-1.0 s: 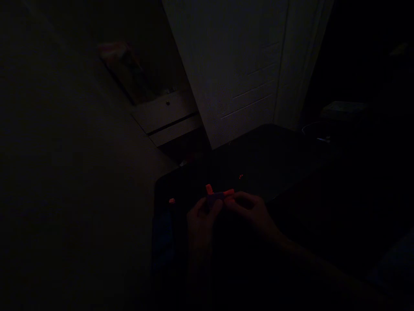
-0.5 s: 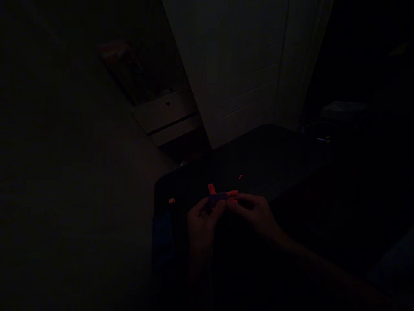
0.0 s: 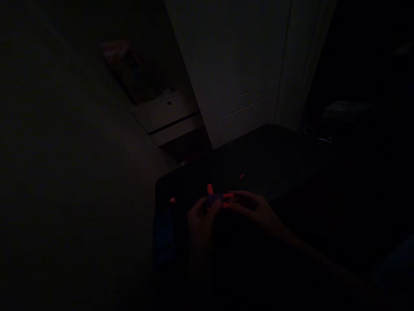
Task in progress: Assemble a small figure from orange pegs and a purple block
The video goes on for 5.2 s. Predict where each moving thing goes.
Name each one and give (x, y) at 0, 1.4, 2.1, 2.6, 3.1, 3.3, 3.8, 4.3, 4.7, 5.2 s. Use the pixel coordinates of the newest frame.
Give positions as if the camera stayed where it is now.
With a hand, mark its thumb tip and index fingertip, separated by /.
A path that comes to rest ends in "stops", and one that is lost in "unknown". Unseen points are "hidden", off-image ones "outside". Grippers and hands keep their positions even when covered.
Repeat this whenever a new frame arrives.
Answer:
right hand: (230, 205)/(227, 194) (235, 209)/(226, 204) (234, 211)/(226, 205) (230, 208)/(228, 206) (231, 210)/(229, 208) (230, 210)/(228, 209) (231, 214)/(229, 205) (235, 214)/(227, 205) (236, 216)/(227, 206) (240, 220)/(231, 208)

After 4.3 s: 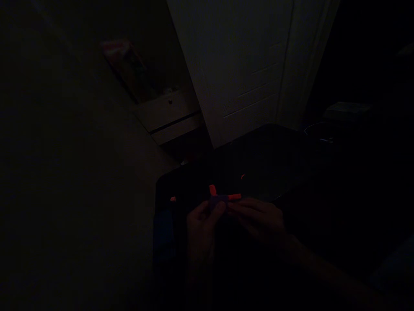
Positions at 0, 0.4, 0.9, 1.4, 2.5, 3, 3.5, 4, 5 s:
left hand: (224, 201)/(222, 200) (223, 202)/(221, 201) (226, 204)/(224, 202) (226, 202)/(223, 200) (222, 203)/(220, 200) (226, 209)/(223, 196) (225, 211)/(223, 196) (224, 209)/(221, 192) (225, 214)/(219, 192)
right hand: (235, 215)/(228, 206) (236, 216)/(228, 206) (240, 220)/(232, 209) (240, 218)/(232, 208) (232, 203)/(230, 176) (227, 204)/(224, 197) (227, 204)/(225, 198) (228, 204)/(225, 198) (229, 207)/(225, 195)

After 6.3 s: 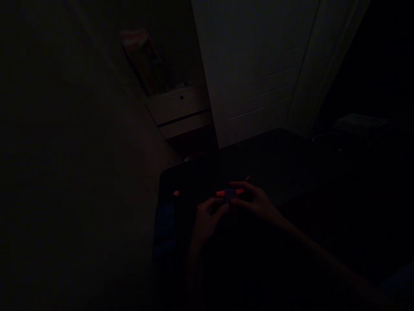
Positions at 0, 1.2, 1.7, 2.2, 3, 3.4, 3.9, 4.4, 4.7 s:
small light-orange head piece: (176, 193) (176, 193) (176, 193) (176, 194) (213, 195) (222, 202) (227, 203) (227, 205) (229, 208)
left hand: (228, 206)/(227, 202) (222, 204)/(222, 198) (225, 206)/(225, 201) (177, 193)/(175, 188) (212, 197)/(211, 189) (222, 206)/(222, 198) (227, 208)/(225, 203) (230, 209)/(225, 202) (232, 213)/(229, 207)
right hand: (231, 201)/(229, 184) (230, 194)/(230, 190) (234, 194)/(237, 192) (238, 192)/(238, 190) (228, 197)/(222, 196) (227, 201)/(225, 203) (232, 204)/(229, 205) (236, 205)/(232, 205) (237, 209)/(233, 208)

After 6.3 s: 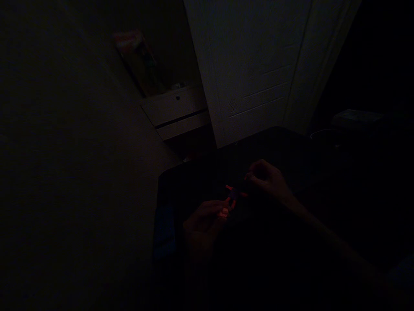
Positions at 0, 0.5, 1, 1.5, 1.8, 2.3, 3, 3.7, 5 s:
small light-orange head piece: (224, 213) (224, 203) (224, 197) (226, 196) (228, 196) (228, 197) (228, 198) (248, 182) (242, 188)
left hand: (225, 216)/(222, 209) (225, 203)/(223, 198) (227, 200)/(222, 190) (230, 200)/(228, 187) (231, 200)/(232, 186) (230, 200)/(229, 187) (230, 200)/(228, 188) (226, 193)/(225, 192) (237, 196)/(223, 183)
right hand: (248, 174)/(249, 172) (247, 175)/(242, 176) (234, 199)/(231, 199) (235, 199)/(231, 200) (236, 199)/(234, 201) (235, 201)/(235, 202) (235, 200)/(236, 201) (246, 187)/(247, 182) (241, 187)/(240, 185)

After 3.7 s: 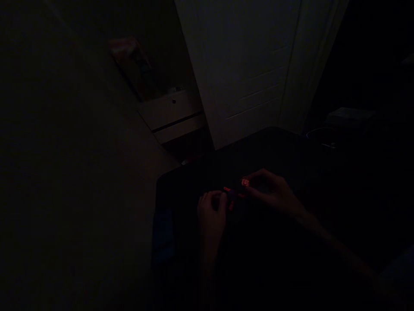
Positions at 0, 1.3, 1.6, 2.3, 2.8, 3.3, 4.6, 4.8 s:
purple block with orange peg limbs: (232, 194) (233, 193) (233, 191) (233, 192) (233, 192) (233, 196) (228, 205) (229, 202)
small light-orange head piece: (245, 182) (240, 189) (239, 186) (237, 187) (236, 186) (238, 193) (230, 196) (232, 194)
left hand: (224, 194)/(223, 193) (235, 197)/(221, 184) (239, 195)/(232, 189) (237, 195)/(231, 193) (235, 196)/(229, 193) (237, 200)/(232, 194) (226, 198)/(231, 201) unknown
right hand: (244, 188)/(245, 182) (239, 188)/(238, 186) (241, 187)/(236, 183) (241, 192)/(234, 187) (240, 196)/(230, 191) (243, 197)/(234, 192) (236, 211)/(219, 183) (232, 209)/(219, 188)

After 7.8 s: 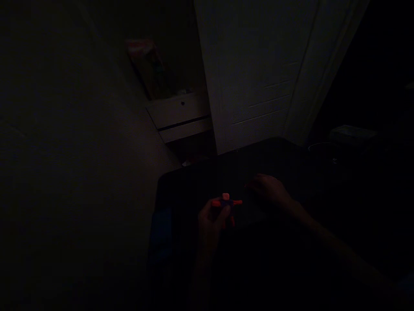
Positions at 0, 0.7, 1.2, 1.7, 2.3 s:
right hand: (250, 186)/(250, 187) (256, 176)/(257, 185) (243, 185)/(242, 188) (235, 198)/(235, 199) (236, 201)/(233, 197)

